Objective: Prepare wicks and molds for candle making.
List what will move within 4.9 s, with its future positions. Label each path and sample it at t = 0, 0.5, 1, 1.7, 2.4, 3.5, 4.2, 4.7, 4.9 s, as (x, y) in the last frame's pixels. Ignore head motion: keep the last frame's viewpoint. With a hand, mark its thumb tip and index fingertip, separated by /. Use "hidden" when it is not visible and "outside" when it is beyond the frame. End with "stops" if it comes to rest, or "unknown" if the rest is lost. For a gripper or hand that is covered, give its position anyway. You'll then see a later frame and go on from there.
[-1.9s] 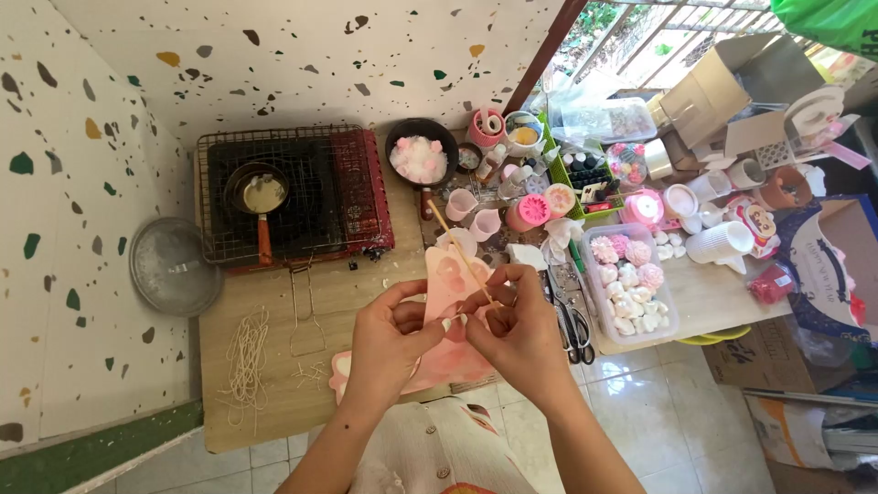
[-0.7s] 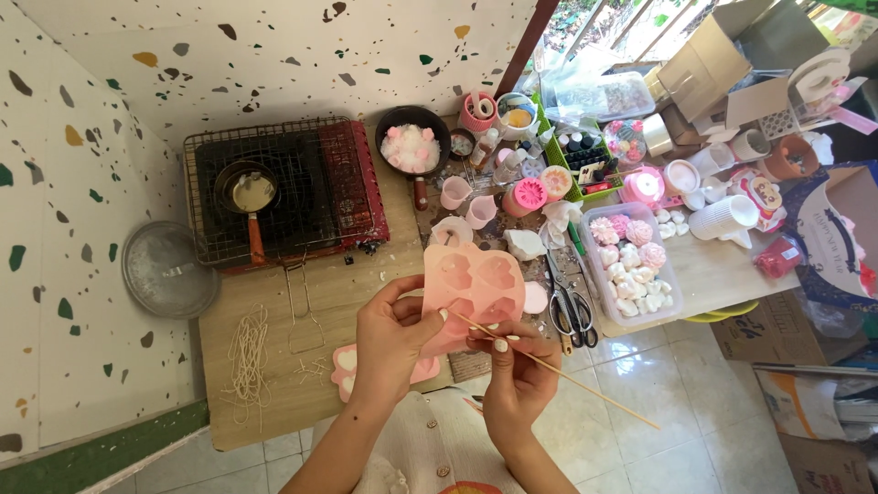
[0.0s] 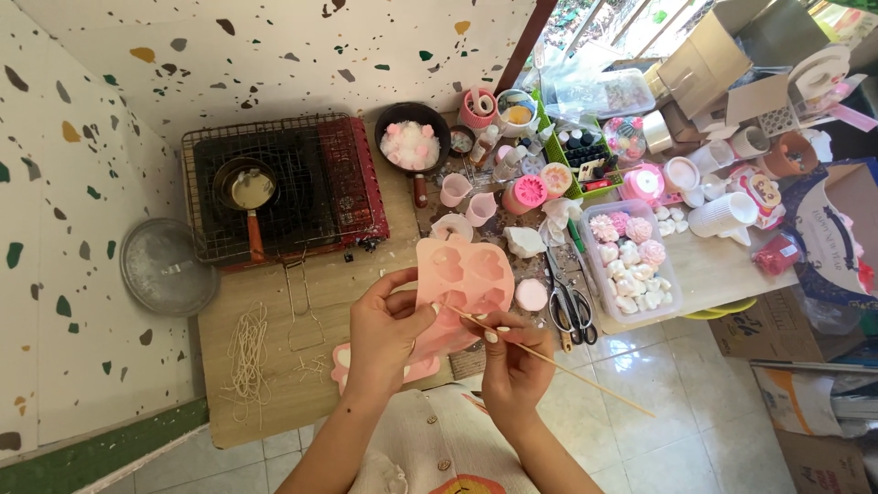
empty pink silicone heart mold: (462, 291) (463, 292) (455, 292) (467, 290) (481, 303) (476, 292) (474, 299) stops
thin wooden skewer: (550, 361) (505, 319) (462, 278) (437, 273) hidden (549, 385) (521, 375) (529, 391) (585, 379)
left hand: (434, 306)/(424, 272) (441, 304)/(431, 274) (437, 303)/(424, 271) (449, 311)/(434, 271) stops
right hand: (490, 334)/(506, 334) (483, 322)/(480, 304) (464, 313)/(464, 305) (477, 312)/(468, 297) (530, 307)/(508, 304) (485, 341)/(499, 342) (473, 338)/(483, 333) (479, 339)/(488, 338) (517, 347)/(515, 341)

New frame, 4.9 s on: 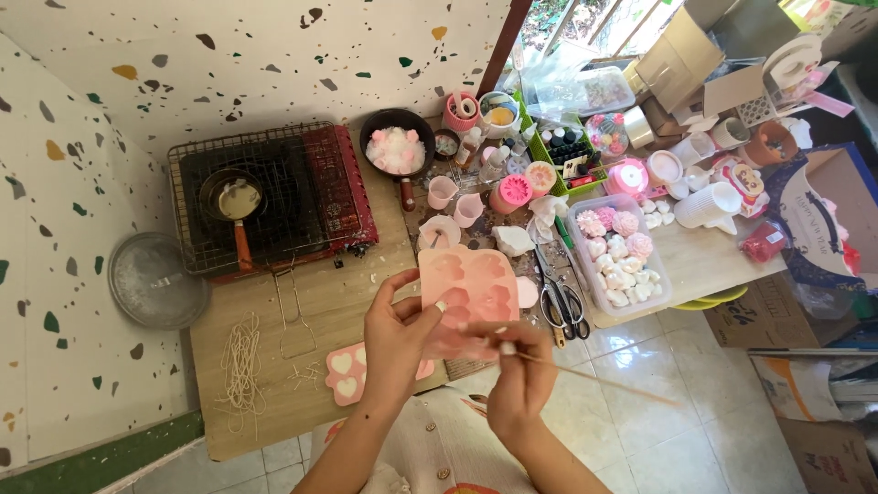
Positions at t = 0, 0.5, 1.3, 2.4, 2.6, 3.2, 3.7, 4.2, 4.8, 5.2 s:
empty pink silicone heart mold: (466, 299) (465, 307) (451, 308) (357, 307) (329, 311) (178, 363) (180, 359) (235, 317) (389, 305) (397, 297)
thin wooden skewer: (573, 370) (468, 276) (541, 277) (397, 232) (363, 225) hidden hidden hidden (418, 241) (417, 249)
left hand: (438, 307)/(422, 273) (446, 308)/(431, 279) (420, 302)/(414, 282) (315, 328)/(320, 308) (308, 359)/(314, 324) (154, 391)/(148, 360) (172, 394)/(171, 364) (226, 344)/(226, 324) (387, 311)/(392, 300) (400, 310)/(403, 295)
right hand: (506, 343)/(503, 336) (463, 313)/(463, 304) (534, 301)/(550, 304) (407, 301)/(392, 302) (377, 290)/(362, 292) (336, 401)/(334, 397) (273, 430)/(275, 426) (433, 333)/(428, 326) (411, 301)/(442, 267) (416, 305)/(455, 276)

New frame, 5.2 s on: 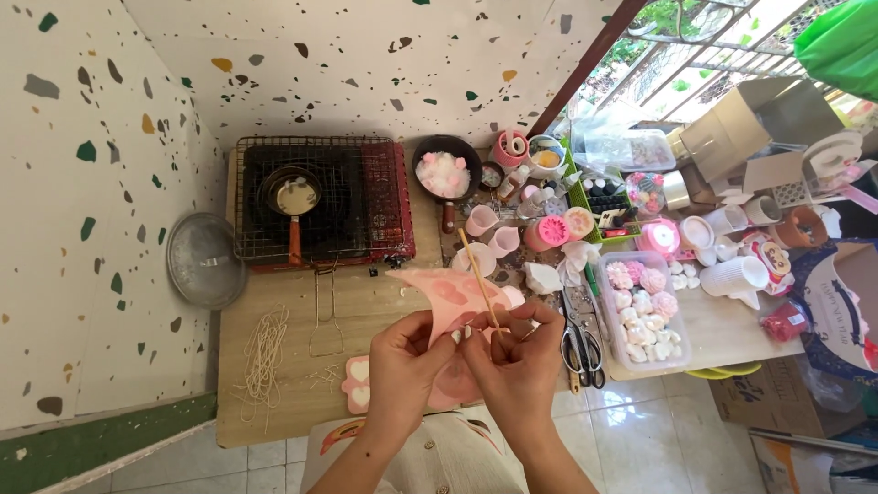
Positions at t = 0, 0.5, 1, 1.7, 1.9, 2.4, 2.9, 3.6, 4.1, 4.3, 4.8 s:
empty pink silicone heart mold: (453, 322) (459, 321) (460, 322) (465, 340) (462, 336) (457, 335) (449, 344) (275, 376) (197, 390) (204, 380) (276, 320)
thin wooden skewer: (480, 280) (478, 284) (478, 294) (465, 289) (464, 286) (485, 293) (569, 279) (322, 303) hidden hidden hidden
left hand: (453, 336)/(457, 321) (453, 337)/(460, 321) (453, 330)/(457, 318) (446, 323)/(454, 325) (447, 328)/(454, 324) (441, 332)/(454, 330) (409, 323)/(419, 318) (221, 377)/(244, 351) (142, 428)/(178, 376) (161, 422)/(195, 372) (289, 356)/(279, 319)
right hand: (471, 334)/(514, 312) (470, 332)/(510, 323) (476, 333)/(510, 324) (467, 332)/(478, 324) (466, 331)/(476, 327) (472, 335)/(494, 333) (524, 333)/(538, 318) (337, 365)/(335, 363) (328, 398)/(325, 390) (314, 405)/(308, 394) (468, 359)/(461, 355)

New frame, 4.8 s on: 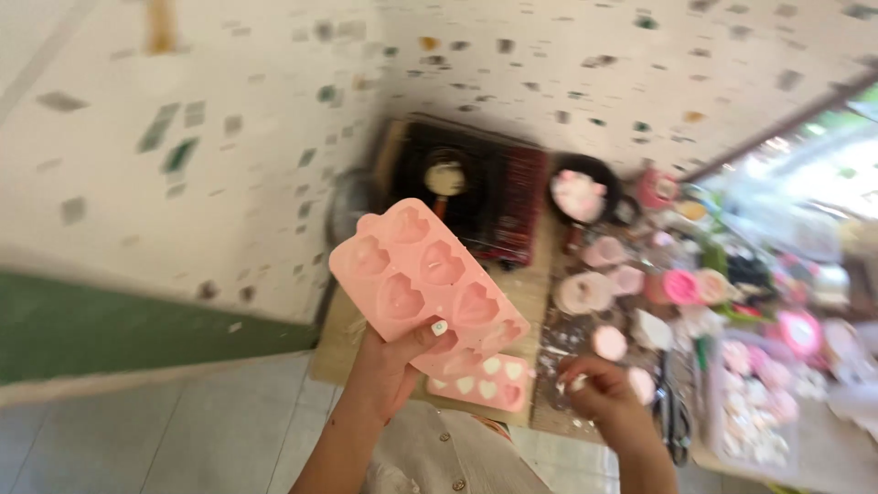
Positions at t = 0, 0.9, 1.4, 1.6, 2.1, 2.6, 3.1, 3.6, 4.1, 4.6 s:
empty pink silicone heart mold: (429, 288) (605, 357) (610, 357) (611, 354) (599, 347) (594, 342) (589, 341) (580, 340) (593, 343) (587, 346)
thin wooden skewer: hidden (709, 360) (703, 376) (703, 383) (677, 377) (661, 374) (640, 349) (621, 329) (645, 356) (650, 345)
left hand: (435, 326)/(428, 287) (617, 395)/(613, 357) (611, 392)/(606, 350) (609, 387)/(603, 348) (600, 385)/(592, 347) (598, 390)/(594, 356) (609, 391)/(611, 371) (588, 393)/(592, 385) (601, 381)/(590, 344) (584, 392)/(585, 361)
right hand: (564, 394)/(556, 386) (669, 400)/(722, 394) (668, 412)/(727, 422) (665, 409)/(726, 424) (656, 401)/(717, 423) (646, 393)/(702, 421) (642, 385)/(702, 406) (633, 374)/(683, 392) (643, 382)/(689, 400) (638, 384)/(686, 400)

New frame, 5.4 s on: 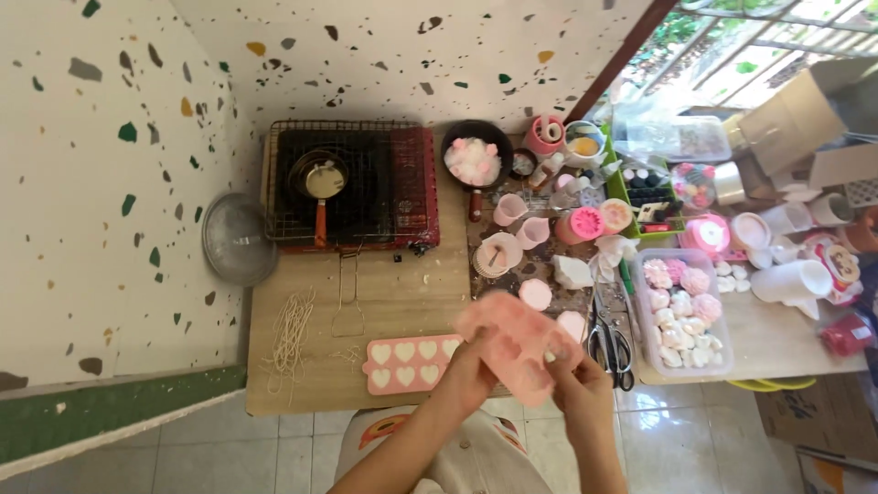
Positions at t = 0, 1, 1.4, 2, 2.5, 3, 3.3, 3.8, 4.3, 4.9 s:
empty pink silicone heart mold: (519, 344) (419, 297) (425, 300) (419, 295) stops
thin wooden skewer: hidden hidden (424, 270) (479, 293) (488, 305) stops
left hand: (486, 328)/(497, 323) (381, 319)/(370, 303) (410, 295)/(407, 287) (390, 309)/(379, 293) (391, 333)/(381, 311) (391, 332)/(380, 310) (390, 333)/(379, 310) (390, 333)/(379, 310) (389, 335)/(379, 312) (395, 343)/(380, 312)
right hand: (558, 354)/(553, 359) (447, 293)/(447, 289) (436, 291)/(438, 285) (467, 323)/(468, 308) (410, 293)/(411, 292) (409, 294)/(409, 286) (406, 291)/(409, 286) (411, 291)/(413, 291) (407, 290)/(411, 289) (384, 286)/(383, 284)

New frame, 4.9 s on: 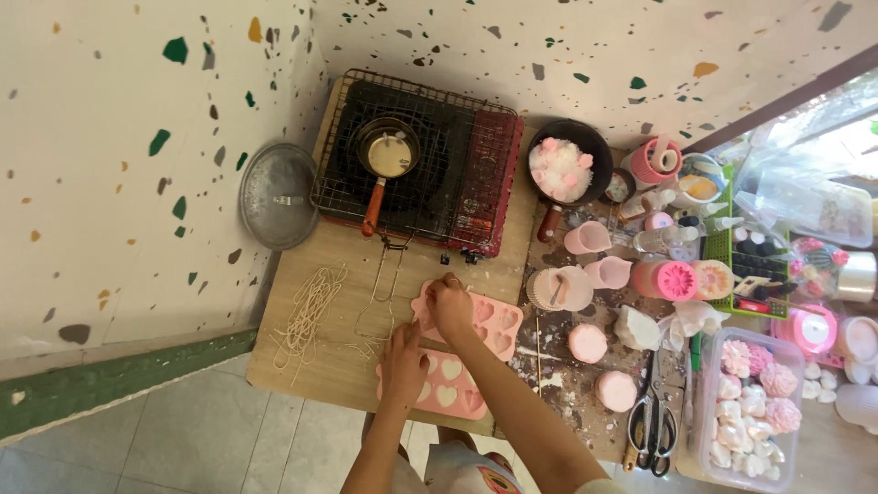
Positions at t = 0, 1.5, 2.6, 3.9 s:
left hand: (423, 359)/(418, 321) (389, 397)/(383, 371) (429, 366)/(410, 330) (413, 352)/(407, 325)
right hand: (431, 295)/(430, 292) (477, 310)/(479, 308) (451, 334)/(455, 327) (443, 330)/(445, 333)

